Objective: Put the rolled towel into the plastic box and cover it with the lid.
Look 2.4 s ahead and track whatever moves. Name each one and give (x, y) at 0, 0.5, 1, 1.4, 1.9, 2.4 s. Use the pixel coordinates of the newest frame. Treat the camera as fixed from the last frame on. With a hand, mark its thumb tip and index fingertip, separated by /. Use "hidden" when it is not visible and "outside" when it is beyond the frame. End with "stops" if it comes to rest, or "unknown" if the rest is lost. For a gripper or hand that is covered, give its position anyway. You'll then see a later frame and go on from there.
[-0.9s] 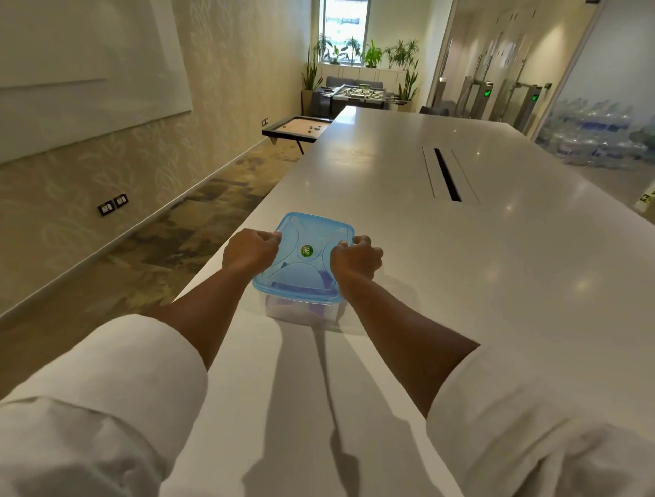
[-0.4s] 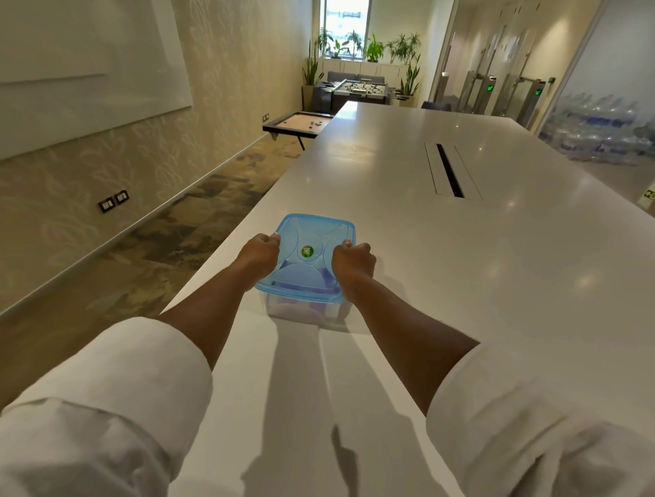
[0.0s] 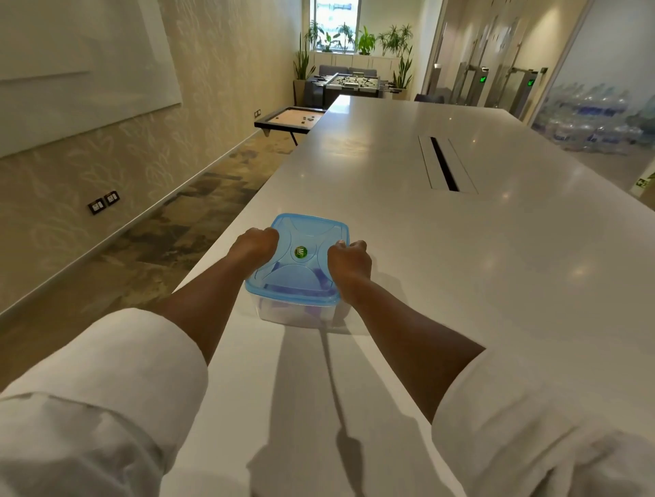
left hand: (267, 234)/(265, 245) (280, 210)/(264, 225) (282, 211)/(269, 223) (279, 212)/(265, 228) (271, 223)/(267, 227) (280, 221)/(271, 233)

